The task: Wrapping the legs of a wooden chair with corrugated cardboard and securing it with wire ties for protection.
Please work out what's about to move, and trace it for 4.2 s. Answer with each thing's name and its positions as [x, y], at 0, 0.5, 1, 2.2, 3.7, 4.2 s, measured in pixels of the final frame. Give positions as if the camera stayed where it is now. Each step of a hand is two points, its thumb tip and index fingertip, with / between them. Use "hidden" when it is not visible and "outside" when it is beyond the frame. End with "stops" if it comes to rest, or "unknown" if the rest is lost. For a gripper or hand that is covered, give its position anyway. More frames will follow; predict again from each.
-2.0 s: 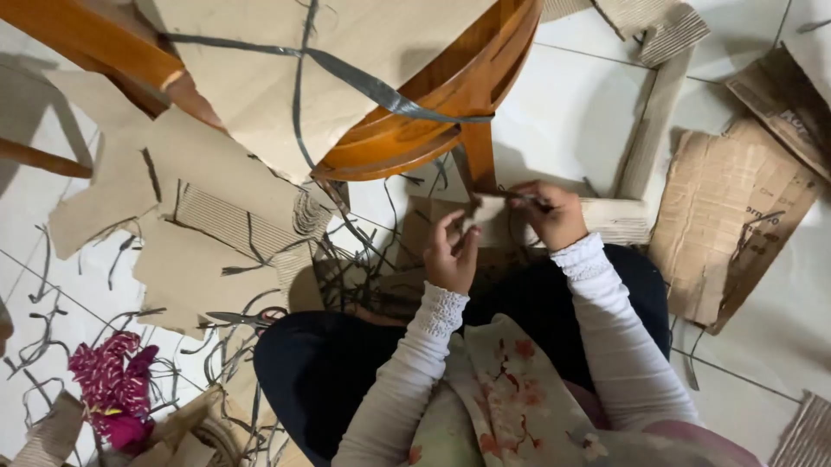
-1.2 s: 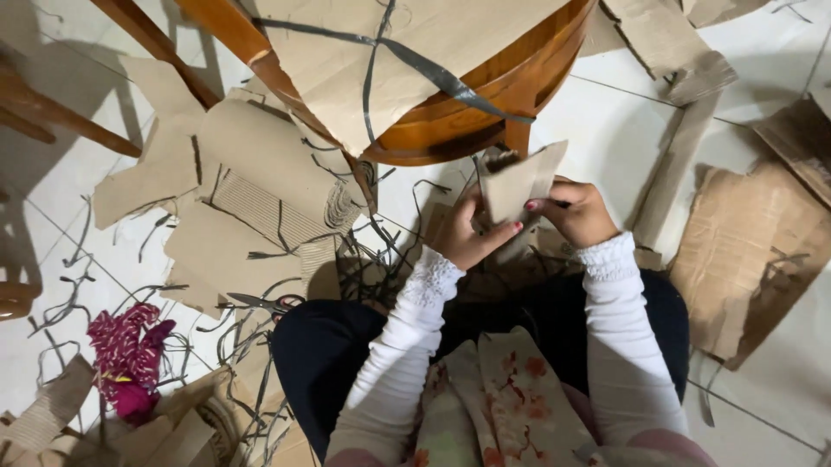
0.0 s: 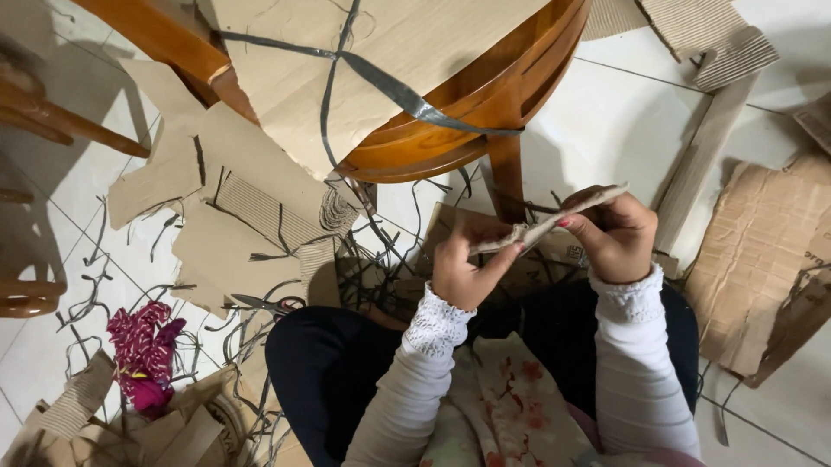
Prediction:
corrugated cardboard piece: [545, 226] [529, 218] [570, 219] [534, 229] [498, 181] [518, 169]
dark grey plastic tie: [551, 208] [570, 215] hidden hidden hidden [581, 169]
left hand: [524, 242]/[506, 236] [519, 237]/[509, 201] [535, 240]/[480, 185] [505, 259]/[504, 236] [503, 187]/[476, 168] [514, 167]/[456, 144]
right hand: [558, 220]/[571, 213] [552, 246]/[620, 143] [582, 252]/[590, 243] [563, 260]/[570, 224] [529, 159]/[519, 138] [626, 172]/[625, 166]

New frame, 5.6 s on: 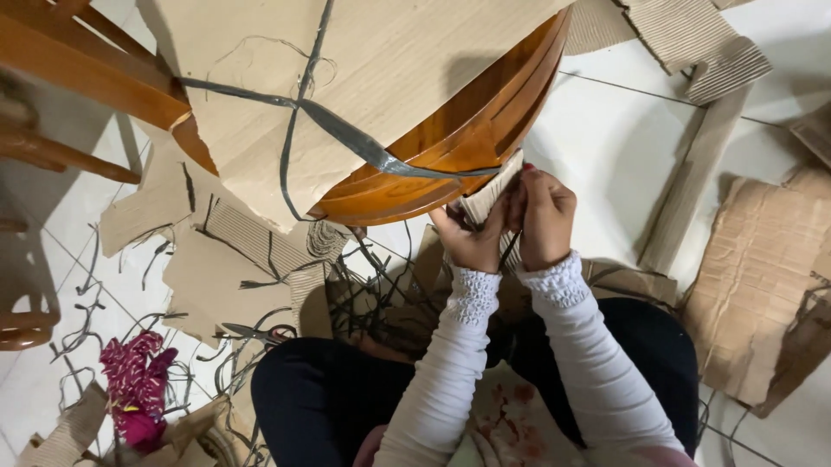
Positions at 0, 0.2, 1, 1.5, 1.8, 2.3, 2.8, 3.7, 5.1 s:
corrugated cardboard piece: [493, 197] [491, 208] [490, 228] [484, 229] [484, 229] [465, 233] [448, 251] stops
dark grey plastic tie: [510, 244] [496, 236] [452, 212] [453, 216] [426, 221] [448, 216] [479, 259] [484, 217] [457, 206]
left hand: [512, 191]/[453, 180] [487, 209]/[459, 201] [471, 215]/[453, 199] [475, 225]/[439, 190] [466, 201]/[454, 197] [447, 223]/[459, 215] [467, 253]/[480, 256] [440, 261]/[436, 251] [479, 208]/[486, 202]
right hand: [532, 170]/[526, 207] [512, 160]/[513, 201] [512, 149]/[500, 163] [508, 156]/[498, 171] [506, 156]/[496, 160] [476, 204]/[509, 159] [464, 232]/[466, 220] [501, 221]/[500, 235] [496, 210]/[488, 213]

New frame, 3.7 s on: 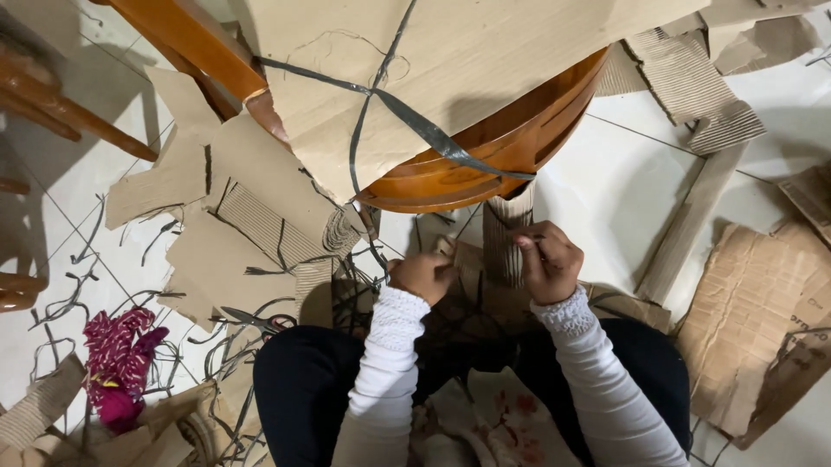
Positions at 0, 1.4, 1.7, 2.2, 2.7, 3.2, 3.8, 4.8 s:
dark grey plastic tie: [500, 231] [483, 213] [490, 206] [502, 220] [498, 237] [495, 227] [489, 214] [511, 211]
left hand: [451, 271]/[448, 261] [502, 218]/[508, 214] [499, 212]/[497, 207] [470, 220]/[466, 221] [479, 237]/[479, 240] [497, 224]/[495, 230] [459, 221]/[452, 226] [511, 217]/[520, 221]
right hand: [520, 232]/[518, 245] [520, 219]/[513, 220] [517, 218]/[501, 219] [514, 229]/[513, 235] [505, 230]/[503, 233] [493, 241]/[495, 247] [561, 184]/[558, 202] [517, 230]/[519, 235]

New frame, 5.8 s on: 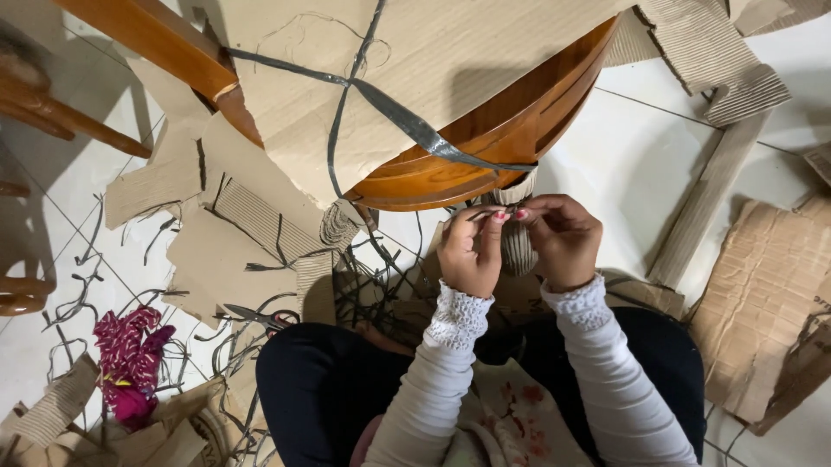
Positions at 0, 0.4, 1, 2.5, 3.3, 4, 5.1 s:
dark grey plastic tie: hidden hidden hidden hidden hidden [493, 276] [485, 303]
left hand: [501, 207]/[505, 210] [507, 231]/[514, 213] [510, 220]/[484, 195] [499, 220]/[486, 203] [475, 313]/[480, 292] [480, 300]/[485, 292] [468, 296]/[471, 293]
right hand: [519, 209]/[528, 208] [527, 205]/[520, 209] [521, 217]/[520, 215] [530, 220]/[528, 219] [539, 300]/[538, 299] [502, 255]/[506, 261] [536, 300]/[562, 315]

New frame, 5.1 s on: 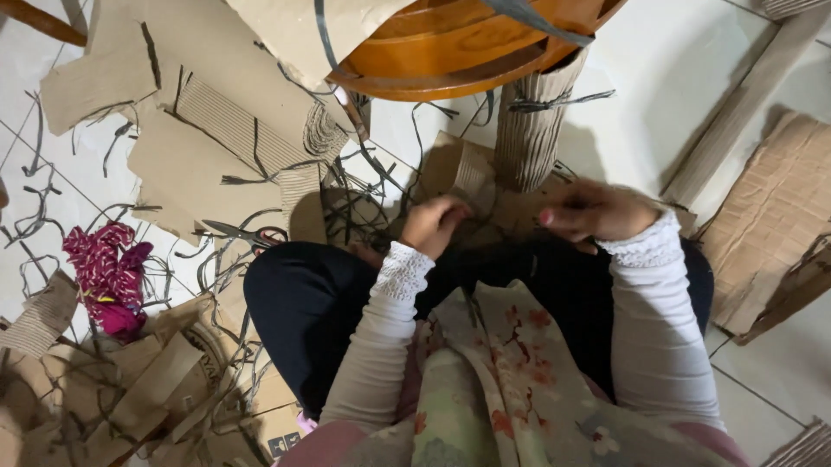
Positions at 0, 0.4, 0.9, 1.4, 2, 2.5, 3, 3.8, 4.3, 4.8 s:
dark grey plastic tie: [483, 221] [468, 162] [515, 183] [636, 105] hidden hidden [560, 140] [534, 156] [525, 139] [529, 168]
left hand: [465, 213]/[468, 209] [433, 188]/[454, 179] [469, 188]/[471, 175] [477, 195]/[463, 204] [465, 145]/[454, 141] [458, 137]/[459, 136] [497, 204]/[498, 198] [518, 150]/[524, 157] [518, 147]/[531, 148] [516, 153]/[532, 161]
right hand: [545, 217]/[572, 234] [477, 257]/[480, 203] [558, 186]/[547, 177] [680, 126]/[667, 123] [577, 115]/[562, 107] [549, 116]/[548, 131] [574, 146]/[573, 144] [507, 187]/[511, 167] [525, 155]/[531, 156] [535, 153]/[539, 146]

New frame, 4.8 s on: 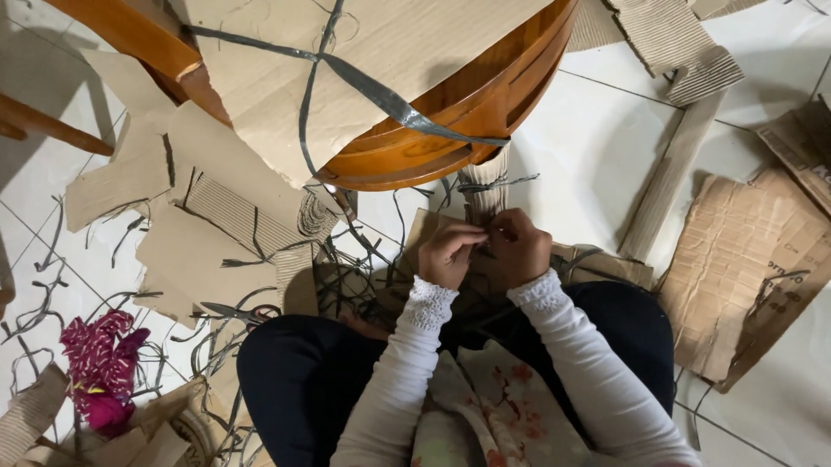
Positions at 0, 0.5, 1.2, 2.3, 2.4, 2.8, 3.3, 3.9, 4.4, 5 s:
dark grey plastic tie: [488, 241] [490, 232] [498, 239] [504, 219] [500, 217] [503, 215] [501, 218] [485, 218] [474, 207] [464, 203]
left hand: [474, 230]/[487, 235] [475, 230]/[484, 239] [485, 236]/[495, 245] [457, 223]/[456, 224] [467, 224]/[462, 224] [480, 215]/[478, 217] [475, 205]/[484, 212] [474, 219]/[479, 224] [480, 218]/[465, 209] [490, 226]/[457, 204]
right hand: [494, 228]/[495, 223] [494, 222]/[485, 214] [504, 225]/[495, 230] [522, 204]/[517, 212] [522, 204]/[517, 209] [529, 207]/[520, 210] [493, 237]/[479, 236] [493, 216]/[489, 220] [506, 215]/[491, 220] [499, 222]/[492, 219]

